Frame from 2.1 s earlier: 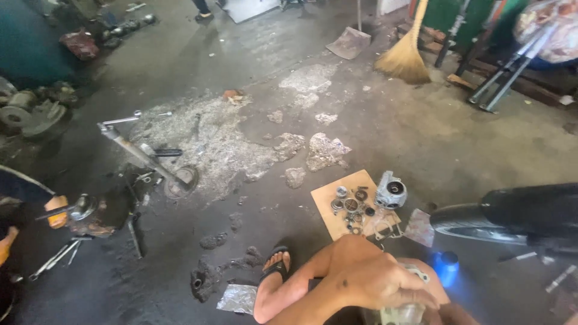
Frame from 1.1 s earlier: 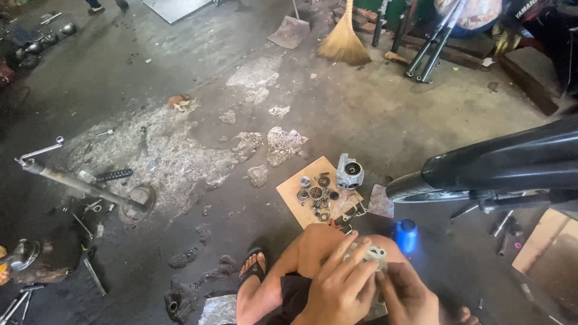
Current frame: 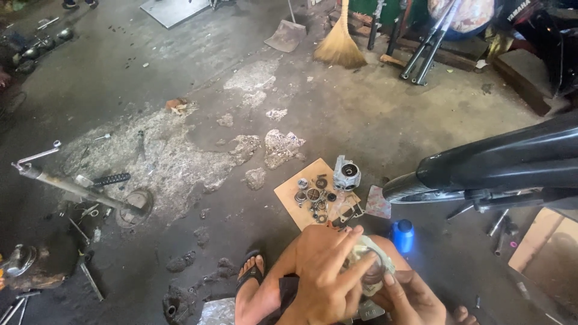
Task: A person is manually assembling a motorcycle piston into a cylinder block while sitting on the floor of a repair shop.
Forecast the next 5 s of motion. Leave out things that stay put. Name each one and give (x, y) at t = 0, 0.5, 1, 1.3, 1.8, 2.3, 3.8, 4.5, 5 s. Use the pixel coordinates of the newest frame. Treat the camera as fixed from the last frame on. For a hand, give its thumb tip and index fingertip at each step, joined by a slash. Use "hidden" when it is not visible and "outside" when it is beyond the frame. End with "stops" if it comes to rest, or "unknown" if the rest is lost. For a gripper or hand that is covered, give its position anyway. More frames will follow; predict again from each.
thin metal piston rings: (372, 269) (374, 268) (370, 274) (370, 273) (371, 274) (368, 276) (340, 266) (352, 270) (373, 268)
small clear plastic ring packet: (372, 262) (373, 261) (370, 268) (370, 267) (371, 271) (370, 274) (364, 276) (424, 262) (498, 312)
left hand: (363, 269)/(371, 258) (369, 276)/(377, 254) (374, 275)/(365, 268) (381, 275)/(367, 270) (370, 270)/(372, 264) (372, 283)/(368, 271) (350, 261)/(351, 254) (351, 259)/(351, 253) (378, 275)/(367, 271)
right hand: (390, 281)/(386, 279) (389, 282)/(387, 282) (388, 287)/(389, 283) (385, 284)/(385, 278) (391, 284)/(392, 277) (389, 286)/(386, 276) (378, 283)/(383, 274) (449, 273)/(460, 265) (376, 284)/(388, 256)

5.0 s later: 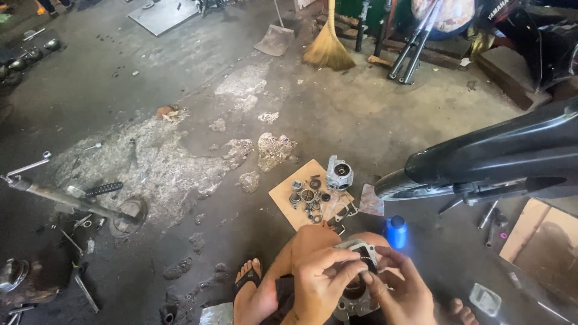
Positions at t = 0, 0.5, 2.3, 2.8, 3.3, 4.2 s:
grey metal cylinder block: (356, 280) (356, 280) (355, 280) (343, 272) (346, 277) (354, 275)
thin metal piston rings: (363, 264) (367, 265) (388, 263) (376, 252) (379, 253) (379, 256)
left hand: (366, 269)/(355, 265) (356, 271)/(352, 264) outside/(337, 318) (339, 255)/(364, 263) (286, 259)/(277, 240) (320, 270)/(317, 266)
right hand: (367, 280)/(378, 251) (381, 274)/(376, 269) (398, 269)/(393, 270) (388, 262)/(383, 265) stops

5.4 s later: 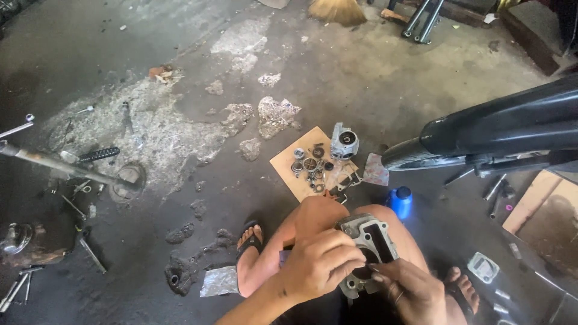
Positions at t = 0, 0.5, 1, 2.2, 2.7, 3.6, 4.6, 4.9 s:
grey metal cylinder block: (367, 253) (367, 253) (380, 267) (394, 278) (397, 280) (401, 283) (402, 266) (402, 266)
thin metal piston rings: (367, 262) (370, 267) (372, 281) (383, 296) (383, 297) (382, 290) (397, 272) (380, 259)
left hand: (360, 261)/(359, 259) (360, 270)/(358, 271) (359, 293)/(359, 288) (369, 305)/(362, 301) (370, 308)/(363, 303) (373, 305)/(363, 298) (399, 301)/(395, 293) (380, 276)/(375, 263)
right hand: (378, 283)/(377, 272) (381, 289)/(378, 279) (390, 311)/(380, 298) (393, 323)/(379, 307) (395, 323)/(379, 308) (393, 321)/(379, 301) (408, 261)/(413, 252) (389, 270)/(390, 262)

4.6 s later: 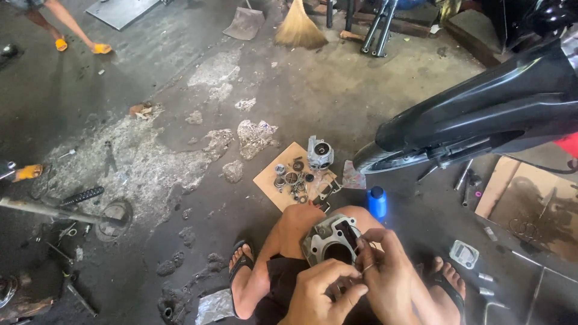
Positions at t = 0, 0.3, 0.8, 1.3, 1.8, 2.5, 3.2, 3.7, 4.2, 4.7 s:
grey metal cylinder block: (334, 247) (334, 247) (334, 247) (334, 247) (334, 247) (334, 247) (334, 247) (343, 256) (346, 257) (349, 261)
thin metal piston rings: (359, 264) (346, 255) (349, 254) (351, 251) (340, 259) (340, 259) (340, 260) (337, 274) (338, 280) (340, 282)
left hand: (360, 288)/(355, 282) (343, 269)/(337, 258) (336, 265)/(329, 253) (332, 262)/(324, 254) (329, 261)/(335, 258) (328, 261)/(334, 260) (329, 265)/(330, 265) (325, 276)/(327, 266) (322, 283)/(318, 281) (325, 288)/(318, 285)
right hand: (370, 253)/(374, 244) (357, 265)/(358, 258) (361, 266)/(357, 264) (371, 259)/(367, 260) (397, 292)/(401, 281) (381, 291)/(376, 293) (350, 282)/(348, 270) (348, 296)/(344, 292) (347, 302)/(335, 294) (352, 306)/(335, 295)

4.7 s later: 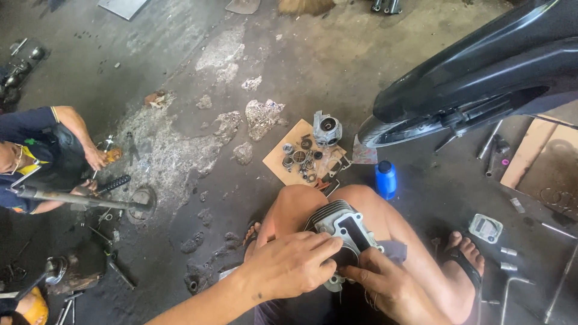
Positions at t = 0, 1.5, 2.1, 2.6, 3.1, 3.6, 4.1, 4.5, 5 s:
grey metal cylinder block: (344, 242) (307, 257) stops
silver piston: (287, 149) (287, 149) (287, 149) (274, 149) (234, 200) (243, 288) (256, 263) (266, 267) (267, 295)
thin metal piston rings: (345, 261) hidden hidden hidden hidden (341, 239) (334, 241) (370, 266) (342, 254)
left hand: (327, 267)/(320, 264) (316, 251)/(318, 212) (271, 194)/(270, 188) (286, 156)/(279, 146) (245, 179)/(250, 185) (318, 268)/(308, 253) (311, 242)/(311, 240) (305, 238)/(304, 235) (317, 259)/(317, 262)

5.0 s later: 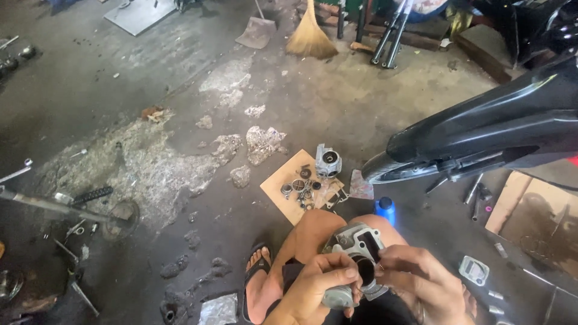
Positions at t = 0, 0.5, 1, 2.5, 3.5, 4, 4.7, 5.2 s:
silver piston: (338, 294) (312, 265) (313, 271) (318, 274) (348, 260) (347, 261) (346, 268) (342, 273)
thin metal piston rings: (379, 267) (394, 257) (397, 261) (372, 254) (359, 269) (355, 266) (355, 261) (350, 264)
left hand: (353, 272)/(351, 275) (315, 268)/(331, 242) (334, 286)/(318, 224) (338, 280)/(334, 244) (354, 284)/(336, 239) (350, 279)/(336, 239) (334, 264)/(348, 242) (357, 288)/(333, 248)
right hand: (384, 285)/(381, 282) (407, 262)/(418, 251) (417, 263)/(409, 258) (379, 262)/(382, 253) (359, 285)/(362, 282) (356, 286)/(357, 278) (360, 281)/(365, 274) (361, 289)/(360, 262)

